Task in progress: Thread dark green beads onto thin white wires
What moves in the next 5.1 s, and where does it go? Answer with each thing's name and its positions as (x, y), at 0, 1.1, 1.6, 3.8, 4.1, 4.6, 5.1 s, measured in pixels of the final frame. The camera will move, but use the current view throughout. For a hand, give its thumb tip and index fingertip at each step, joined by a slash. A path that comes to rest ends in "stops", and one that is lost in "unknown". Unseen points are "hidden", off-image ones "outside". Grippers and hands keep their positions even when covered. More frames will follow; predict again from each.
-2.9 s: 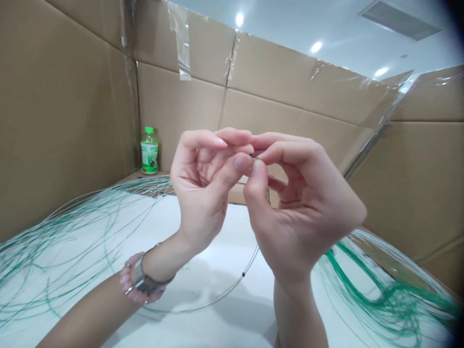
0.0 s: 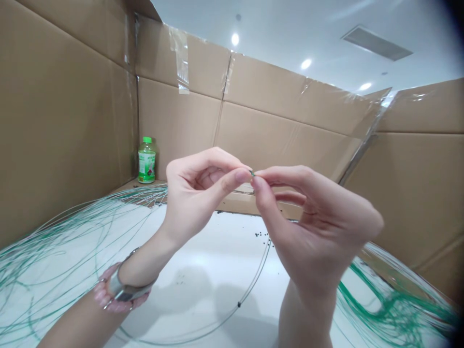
white and green wire pair: (233, 312) (236, 314) (239, 297) (301, 287) (270, 292) (248, 285) (247, 288)
dark green bead: hidden hidden hidden hidden (259, 175) (251, 171) (249, 176)
left hand: (252, 174)/(255, 176) (247, 182)/(253, 188) (237, 178)/(239, 184) unknown
right hand: (257, 188)/(256, 183) (261, 188)/(259, 191) (257, 189)/(252, 194) (320, 170)/(323, 177) (286, 175)/(287, 172) (254, 188)/(259, 181) (254, 191)/(256, 187)

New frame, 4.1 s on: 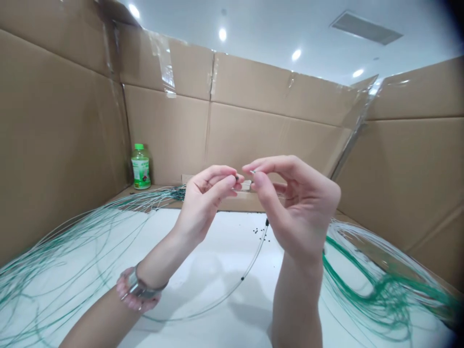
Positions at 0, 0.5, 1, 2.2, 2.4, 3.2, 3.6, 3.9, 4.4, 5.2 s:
white and green wire pair: (236, 287) (215, 282) (213, 286) (215, 287) (212, 286) (206, 280) (207, 283) (206, 285) (206, 283) (208, 291)
dark green bead: (237, 178) (220, 177) (218, 183) (216, 186) (216, 187) (214, 177) (217, 178) (215, 178) (217, 179) (217, 185)
left hand: (237, 179)/(236, 174) (220, 178)/(214, 169) (216, 184)/(217, 171) (210, 186)/(225, 189) (208, 186)/(218, 180) (209, 179)/(213, 180) (211, 181)/(215, 182) (211, 179)/(214, 181) (211, 185)/(214, 182) (212, 187)/(212, 190)
right hand: (256, 178)/(254, 176) (227, 192)/(226, 187) (228, 195)/(224, 192) (230, 192)/(222, 199) (227, 190)/(218, 195) (223, 186)/(216, 185) (226, 185)/(213, 185) (226, 188)/(216, 182) (227, 187)/(216, 187) (223, 193)/(218, 192)

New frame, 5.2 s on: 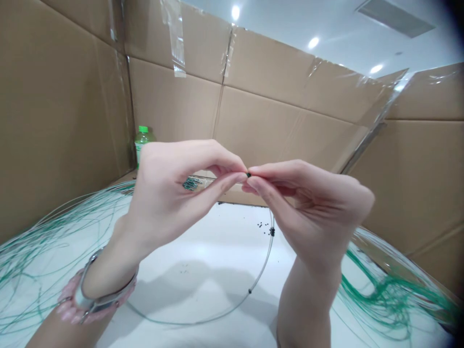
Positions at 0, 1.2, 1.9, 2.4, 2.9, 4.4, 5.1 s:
white and green wire pair: (244, 299) (261, 301) (285, 311) (306, 297) (326, 283) (258, 300) (251, 285)
left hand: (240, 176)/(242, 179) (253, 177)/(256, 179) (263, 191)/(259, 196) unknown
right hand: (253, 184)/(252, 182) (263, 187)/(261, 197) (307, 166)/(305, 178) unknown

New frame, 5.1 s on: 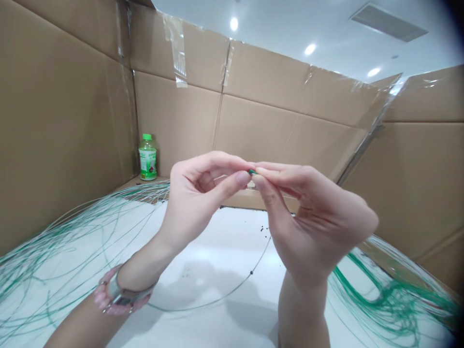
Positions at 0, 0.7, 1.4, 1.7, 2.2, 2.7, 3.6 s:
left hand: (251, 174)/(258, 169) (245, 165)/(250, 165) (247, 165)/(254, 169) (248, 170)/(256, 172) (249, 176)/(256, 173) (248, 173)/(250, 175) (241, 170)/(237, 176)
right hand: (256, 184)/(258, 183) (255, 183)/(252, 172) (257, 182)/(247, 182) (264, 182)/(250, 185) (260, 182)/(253, 185) (254, 179)/(253, 183) (245, 176)/(243, 180)

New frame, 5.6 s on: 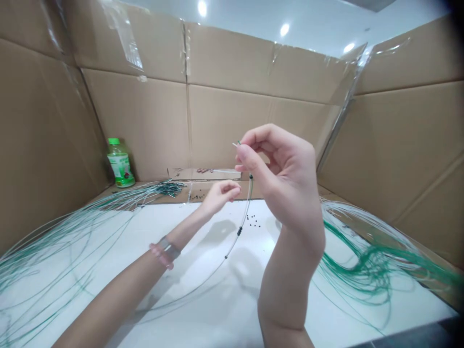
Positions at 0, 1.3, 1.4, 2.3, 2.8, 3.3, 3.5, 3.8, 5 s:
white and green wire pair: (220, 264) (139, 297) (140, 297) (148, 287) (139, 293) (146, 305) (143, 317) (159, 302) (250, 261)
dark green bead: (251, 177) (184, 199) (184, 199) hidden hidden hidden hidden hidden (280, 184)
dark green bead: hidden (154, 166) (155, 166) (162, 163) (159, 163) (164, 165) (164, 168) (169, 171) (280, 181)
left hand: (238, 176)/(238, 183) (150, 162)/(136, 159) (150, 161)/(136, 159) (162, 163)/(165, 163) (159, 163)/(160, 168) (165, 169)/(166, 171) (165, 170)/(168, 172) (169, 174)/(168, 180) (256, 163)/(251, 166)
right hand: (240, 148)/(239, 156) (172, 181)/(151, 179) (172, 179)/(153, 179) (172, 170)/(159, 178) (182, 171)/(156, 176) (186, 176)/(165, 181) (183, 176)/(160, 180) (180, 177)/(171, 179) (278, 147)/(278, 160)

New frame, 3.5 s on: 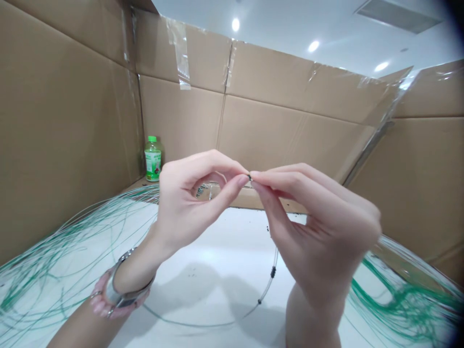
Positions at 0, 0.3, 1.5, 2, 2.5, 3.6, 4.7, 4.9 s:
white and green wire pair: (253, 309) (251, 299) (318, 277) (330, 272) (311, 276) (266, 292) (262, 290) (263, 289)
dark green bead: hidden hidden (344, 205) (359, 207) (346, 204) hidden (291, 213) (292, 215)
dark green bead: (249, 177) (245, 179) (344, 202) (360, 203) (347, 201) hidden (290, 209) (291, 211)
left hand: (247, 179)/(254, 181) (242, 182)/(244, 188) (305, 179)/(296, 180) (274, 224)/(273, 221) (280, 197)/(277, 199) (264, 178)/(268, 172) (260, 183)/(267, 183) (260, 184)/(268, 180)
right hand: (263, 186)/(251, 189) (253, 186)/(248, 187) (345, 169)/(349, 183) (353, 167)/(366, 181) (339, 167)/(342, 174) (266, 193)/(273, 182) (267, 196)/(264, 189) (269, 193)/(264, 188)

